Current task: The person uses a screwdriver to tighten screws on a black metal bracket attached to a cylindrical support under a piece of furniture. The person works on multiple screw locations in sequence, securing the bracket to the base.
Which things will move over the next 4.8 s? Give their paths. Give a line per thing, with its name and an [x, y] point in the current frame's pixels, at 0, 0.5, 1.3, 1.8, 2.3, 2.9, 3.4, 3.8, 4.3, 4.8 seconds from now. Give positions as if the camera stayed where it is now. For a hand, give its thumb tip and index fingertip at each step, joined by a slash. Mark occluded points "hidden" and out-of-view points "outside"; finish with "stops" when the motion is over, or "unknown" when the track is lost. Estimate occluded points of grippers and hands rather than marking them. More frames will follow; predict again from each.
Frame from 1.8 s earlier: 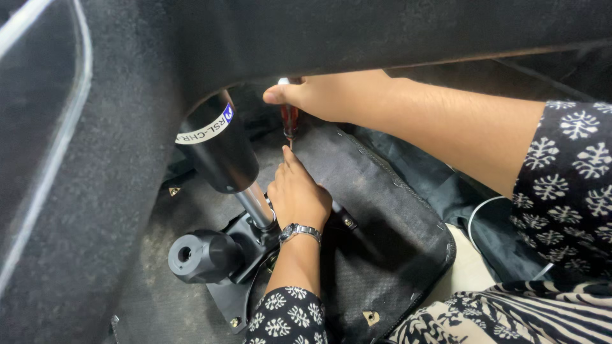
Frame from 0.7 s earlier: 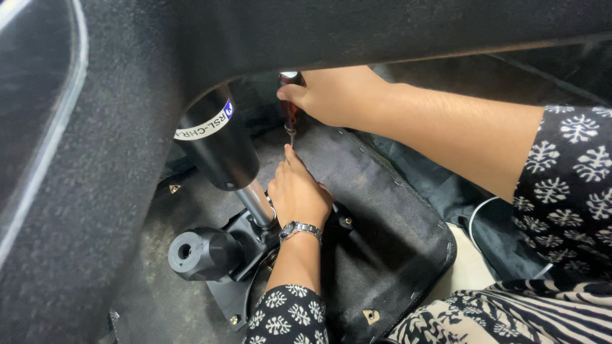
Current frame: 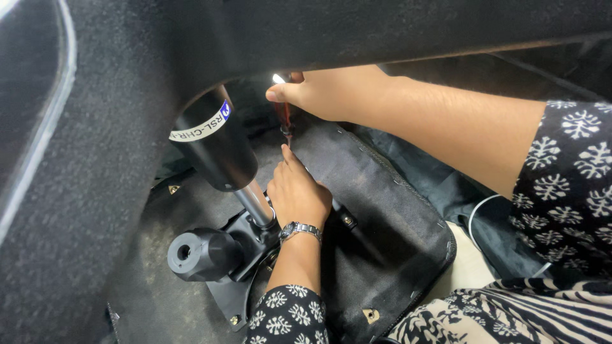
right hand: [274, 94]/[302, 97] [282, 88]/[288, 88] [283, 87]/[275, 75] [275, 101]/[287, 94] [282, 104]/[298, 107] [296, 92]/[278, 78] [279, 103]/[297, 111] [294, 90]/[297, 95] [287, 96]/[296, 108] [282, 93]/[294, 108]

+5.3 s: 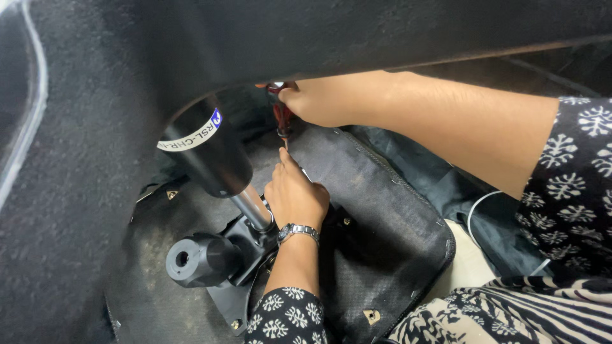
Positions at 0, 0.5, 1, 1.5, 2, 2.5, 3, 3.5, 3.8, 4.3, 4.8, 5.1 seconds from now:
right hand: [292, 93]/[291, 94] [275, 105]/[293, 124] [289, 92]/[294, 102] [282, 103]/[294, 110] [274, 107]/[293, 115] [290, 96]/[302, 100] [274, 113]/[303, 112] [289, 105]/[287, 115] [288, 102]/[289, 108] [284, 99]/[288, 102] [275, 110]/[292, 129] [283, 103]/[295, 108]

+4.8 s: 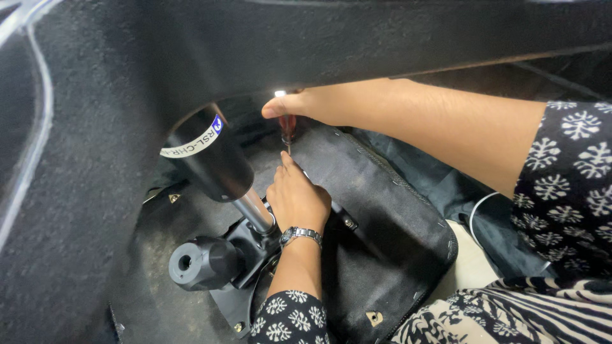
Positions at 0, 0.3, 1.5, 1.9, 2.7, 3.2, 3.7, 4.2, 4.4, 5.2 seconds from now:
right hand: [270, 111]/[289, 129] [279, 104]/[292, 109] [271, 101]/[275, 126] [283, 106]/[287, 110] [275, 108]/[276, 106] [281, 109]/[291, 123] [278, 106]/[288, 117] [279, 100]/[294, 112] [287, 93]/[286, 101] [272, 105]/[262, 85]

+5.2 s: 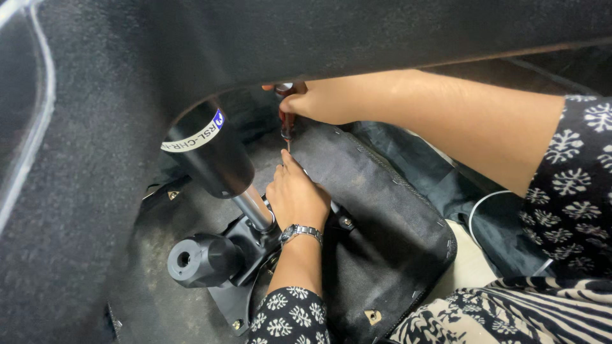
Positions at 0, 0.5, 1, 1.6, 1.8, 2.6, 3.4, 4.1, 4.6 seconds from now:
right hand: [273, 104]/[264, 84] [276, 108]/[312, 98] [286, 90]/[283, 83] [273, 103]/[304, 92] [272, 107]/[302, 100] [286, 100]/[286, 102] [295, 94]/[294, 97] [291, 101]/[295, 103] [282, 108]/[294, 111]

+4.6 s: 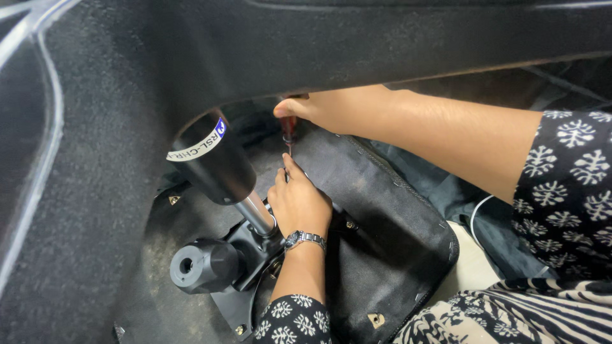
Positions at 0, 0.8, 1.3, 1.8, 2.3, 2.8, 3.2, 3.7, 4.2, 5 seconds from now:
right hand: [279, 114]/[291, 116] [284, 109]/[297, 121] [285, 94]/[295, 107] [286, 107]/[291, 122] [275, 119]/[290, 128] [285, 97]/[288, 96] [285, 106]/[296, 120] [277, 109]/[286, 129] [287, 117]/[296, 138] [284, 113]/[298, 127]

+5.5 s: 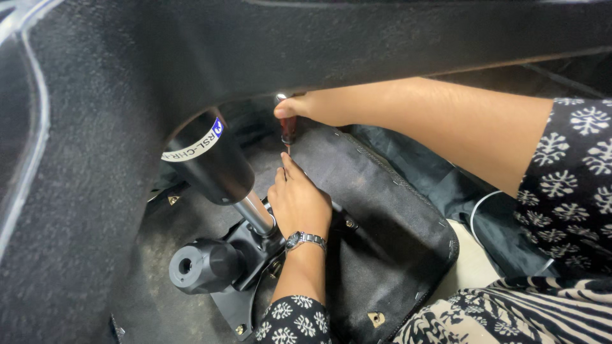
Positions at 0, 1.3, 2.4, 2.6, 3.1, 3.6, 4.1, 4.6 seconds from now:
right hand: [282, 111]/[290, 113] [273, 111]/[281, 132] [281, 101]/[287, 102] [273, 106]/[287, 124] [284, 109]/[274, 97] [268, 123]/[288, 140] [275, 119]/[281, 136] [278, 114]/[296, 126]

